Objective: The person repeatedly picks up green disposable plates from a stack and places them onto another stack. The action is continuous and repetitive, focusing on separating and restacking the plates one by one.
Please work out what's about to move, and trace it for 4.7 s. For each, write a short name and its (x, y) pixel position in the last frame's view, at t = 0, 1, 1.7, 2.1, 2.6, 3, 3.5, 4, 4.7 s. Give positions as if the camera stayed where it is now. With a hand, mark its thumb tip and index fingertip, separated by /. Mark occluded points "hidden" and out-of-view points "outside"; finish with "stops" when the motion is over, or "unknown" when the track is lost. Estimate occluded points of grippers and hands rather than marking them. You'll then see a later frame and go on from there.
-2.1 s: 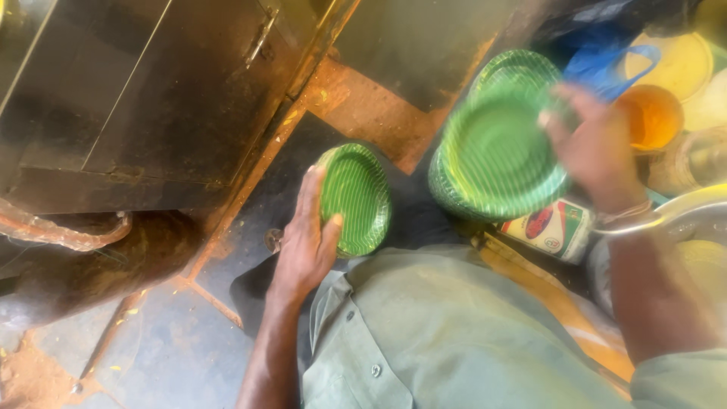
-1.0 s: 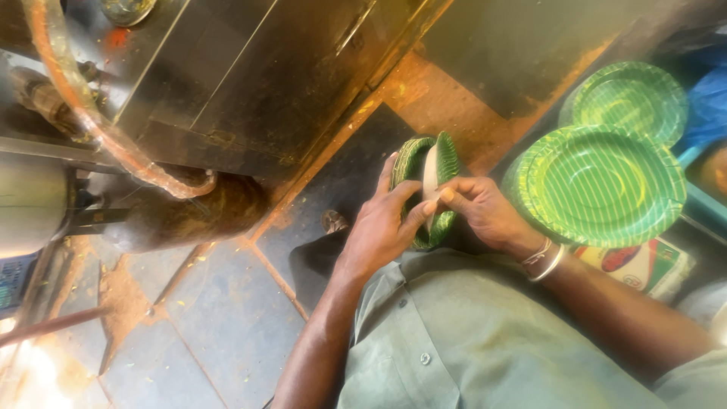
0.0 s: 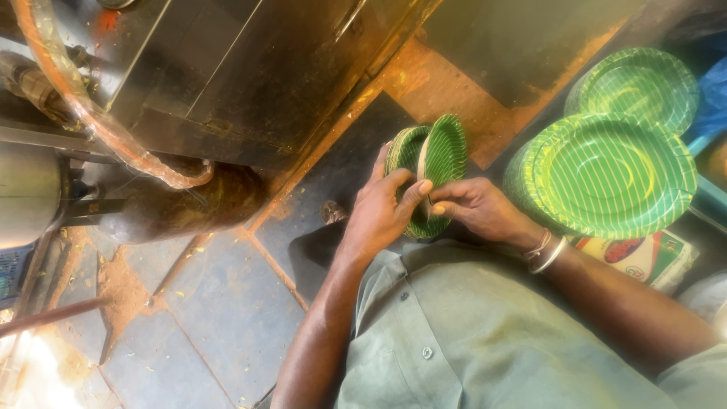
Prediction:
small stack of green paper plates: (409, 176) (426, 177) (406, 166) (390, 183) (423, 163) (423, 183) (442, 182) (422, 177) (414, 171)
green striped paper plate: (443, 166) (464, 155) (468, 169) outside (620, 168) hidden hidden hidden hidden
green striped paper plate: hidden hidden (430, 173) (424, 164) (476, 188) (601, 173) (596, 169) stops
left hand: (428, 182)/(416, 182) (432, 197)/(431, 192) (403, 187)/(400, 183) (381, 178)/(374, 164) (413, 196)/(411, 186) (405, 191)/(400, 154) (437, 230)/(431, 154) (432, 196)/(434, 177) (424, 189)/(412, 180)
right hand: (435, 211)/(425, 201) (435, 192)/(433, 181) (458, 196)/(457, 203) (715, 185)/(720, 167) (498, 166)/(500, 130) (631, 158)/(670, 113) (467, 192)/(468, 176) (449, 192)/(442, 193) (429, 192)/(427, 200)

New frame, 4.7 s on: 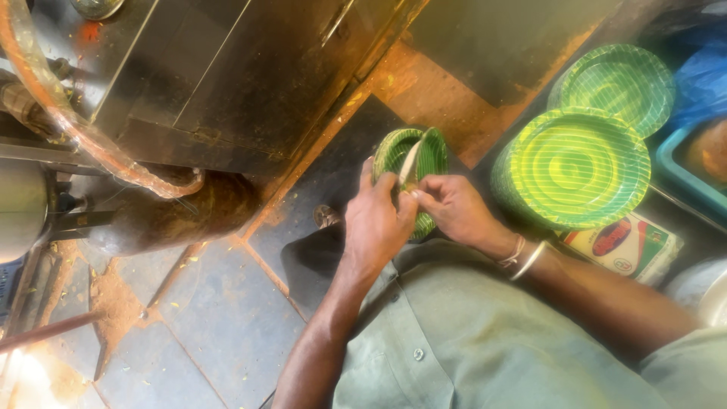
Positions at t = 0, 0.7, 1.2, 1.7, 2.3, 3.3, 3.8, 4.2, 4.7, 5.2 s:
small stack of green paper plates: (399, 174) (381, 175) (418, 166) (422, 183) (422, 178) (414, 171) (418, 180) (398, 167) (420, 152) (423, 173)
green striped paper plate: (425, 168) (717, 90) (584, 166) hidden hidden hidden hidden hidden hidden hidden
green striped paper plate: hidden (417, 181) (468, 197) (583, 157) (593, 174) (593, 174) (593, 174) (593, 174) hidden hidden
green striped paper plate: hidden hidden hidden hidden (436, 176) (433, 176) (434, 173) (525, 154) (598, 152) hidden
green striped paper plate: hidden hidden hidden hidden hidden hidden hidden (413, 170) (448, 191) (600, 136)
left hand: (408, 191)/(397, 182) (375, 184)/(367, 178) (406, 197)/(405, 179) (403, 204)/(395, 145) (406, 195)/(417, 156) (422, 196)/(412, 184) (418, 196)/(412, 185) (381, 169)/(378, 163) (401, 186)/(397, 172) (400, 181)/(398, 144)
right hand: (414, 195)/(413, 203) (632, 168)/(625, 175) (466, 197)/(463, 157) (588, 133)/(612, 102) (436, 191)/(428, 191) (428, 195)/(417, 191) (429, 192)/(419, 195) (536, 202)/(525, 197) (513, 198)/(529, 155) (634, 118)/(660, 72)

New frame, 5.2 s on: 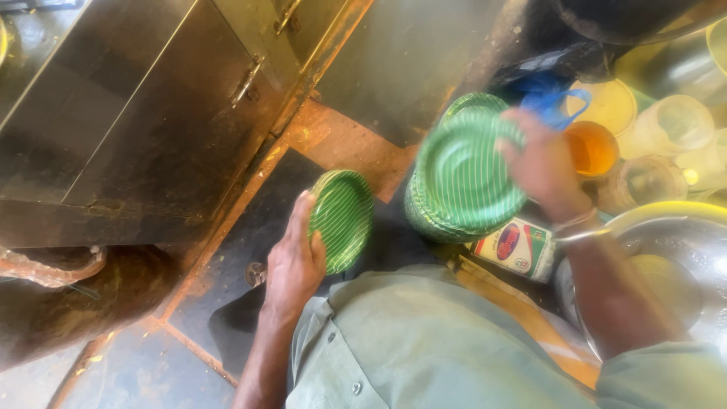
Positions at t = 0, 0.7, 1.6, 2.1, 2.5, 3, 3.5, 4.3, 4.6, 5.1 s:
small stack of green paper plates: (340, 220) (338, 211) (333, 210) (317, 206) (308, 217) (344, 200) (341, 216) (338, 212) (338, 209) (308, 216)
green striped paper plate: (470, 170) (468, 186) (468, 186) (468, 186) (468, 186) hidden hidden hidden hidden hidden
green striped paper plate: hidden (358, 203) (355, 205) (364, 209) (522, 119) (472, 185) hidden hidden hidden hidden
green striped paper plate: hidden hidden hidden hidden (336, 215) (375, 233) (464, 183) (472, 185) (472, 185) hidden
green striped paper plate: hidden hidden hidden hidden hidden hidden hidden (356, 204) (359, 201) (480, 140)
left hand: (320, 231)/(311, 197) (339, 229)/(338, 201) (338, 224)/(332, 210) (321, 227)/(308, 215) (298, 231)/(287, 215) (324, 239)/(323, 223) (327, 245)/(313, 190) (348, 227)/(339, 211) (347, 230)/(336, 214) (296, 229)/(289, 223)
right hand: (494, 152)/(502, 116) (358, 221)/(352, 224) (351, 227)/(341, 228) (359, 228)/(356, 234) (522, 179)/(512, 179) (395, 207)/(386, 187) (436, 176)/(442, 156) (363, 224)/(353, 225) (350, 225)/(341, 223) (508, 198)/(503, 188)

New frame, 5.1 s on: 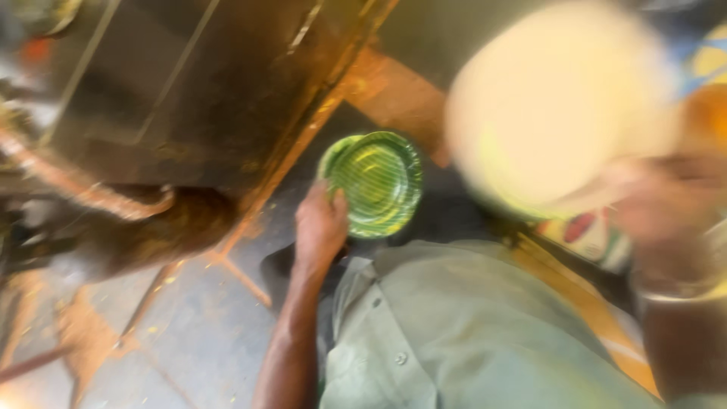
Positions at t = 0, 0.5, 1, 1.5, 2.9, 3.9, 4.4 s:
small stack of green paper plates: (350, 180) (388, 169) (386, 182) (396, 183) (355, 178) (387, 180) (388, 177)
green striped paper plate: (562, 108) (546, 159) hidden hidden hidden hidden hidden
green striped paper plate: (376, 182) (416, 200) (542, 156) (548, 163) (548, 163) hidden hidden
green striped paper plate: hidden hidden hidden hidden (380, 183) (528, 161) (535, 166)
left hand: (336, 192)/(330, 185) (374, 198)/(370, 188) (373, 200)/(360, 151) (399, 206)/(385, 159) (342, 190)/(332, 174) (383, 215)/(363, 156) (387, 202)/(379, 163)
right hand: (583, 180)/(579, 168) (440, 208)/(448, 168) (583, 129)/(604, 96) (406, 193)/(402, 195) (612, 167)/(613, 157) (521, 148)/(529, 128) (404, 193)/(397, 192)

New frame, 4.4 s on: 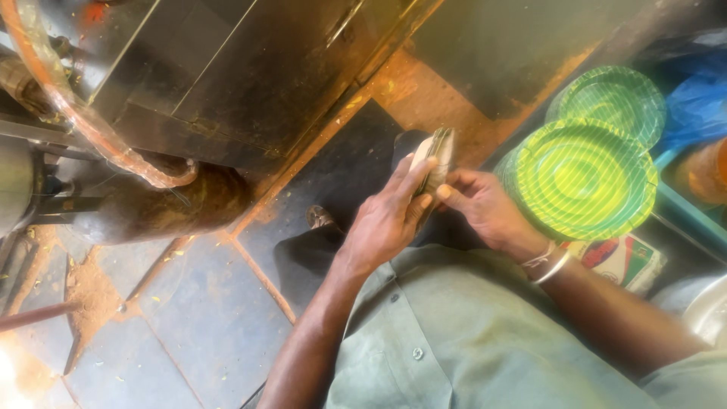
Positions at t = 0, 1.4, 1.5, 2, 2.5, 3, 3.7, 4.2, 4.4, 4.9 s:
small stack of green paper plates: (432, 173) (397, 172) (406, 172) (416, 195) (440, 186) (434, 186) (423, 179) (409, 175) (387, 188) (401, 169)
green striped paper plate: hidden (684, 111) (595, 174) hidden hidden hidden hidden hidden hidden hidden
green striped paper plate: hidden (420, 181) (430, 183) (606, 144) (617, 174) (617, 174) (617, 174) (617, 174) (617, 174) hidden
green striped paper plate: hidden hidden hidden hidden hidden hidden (440, 177) (429, 182) (451, 202) (606, 169)
green striped paper plate: hidden hidden hidden hidden hidden hidden hidden hidden (402, 186) (426, 187)
left hand: (426, 198)/(424, 158) (383, 182)/(380, 167) (389, 185)/(389, 172) (388, 195)/(399, 178) (446, 229)/(430, 159) (425, 198)/(420, 157) (427, 195)/(421, 180) (389, 189)/(388, 184) (362, 185)/(362, 185) (382, 186)/(382, 170)
right hand: (441, 192)/(433, 190) (629, 203)/(624, 204) (556, 221)/(566, 202) (634, 132)/(648, 110) (455, 203)/(453, 192) (437, 195)/(428, 193) (435, 193)/(422, 195) (416, 207)/(409, 211) (472, 212)/(462, 214) (555, 212)/(567, 192)

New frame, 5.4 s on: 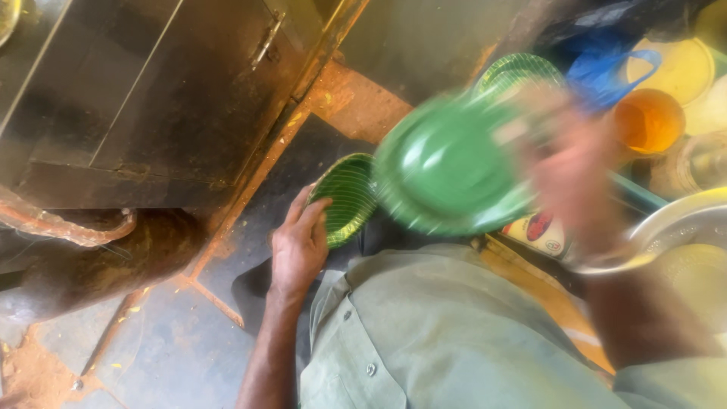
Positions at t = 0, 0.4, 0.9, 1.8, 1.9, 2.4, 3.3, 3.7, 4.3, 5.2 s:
small stack of green paper plates: (343, 199) (350, 195) (356, 197) (345, 189) (348, 186) (345, 188) (351, 189) (350, 208) (370, 205) (358, 207)
green striped paper plate: (457, 165) (510, 162) (516, 162) (516, 162) (516, 162) (516, 162) hidden hidden hidden hidden
green striped paper plate: hidden hidden hidden (363, 187) (366, 188) (358, 183) (522, 161) hidden hidden hidden
green striped paper plate: hidden hidden hidden hidden hidden hidden (377, 211) (527, 128) (519, 161) (519, 161)
left hand: (322, 217)/(326, 200) (355, 224)/(331, 173) (365, 225)/(346, 176) (349, 214)/(341, 189) (358, 217)/(343, 190) (340, 213)/(333, 188) (335, 207)/(334, 201) (314, 207)/(316, 186) (383, 248)/(361, 183) (365, 221)/(349, 202)
right hand: (509, 136)/(510, 114) (461, 167)/(466, 151) (368, 200)/(359, 199) (368, 198)/(359, 202) (363, 201)/(352, 202) (351, 206)/(342, 208) (438, 224)/(442, 176) (546, 115)/(563, 79) (362, 216)/(357, 212) (372, 210)/(363, 211)

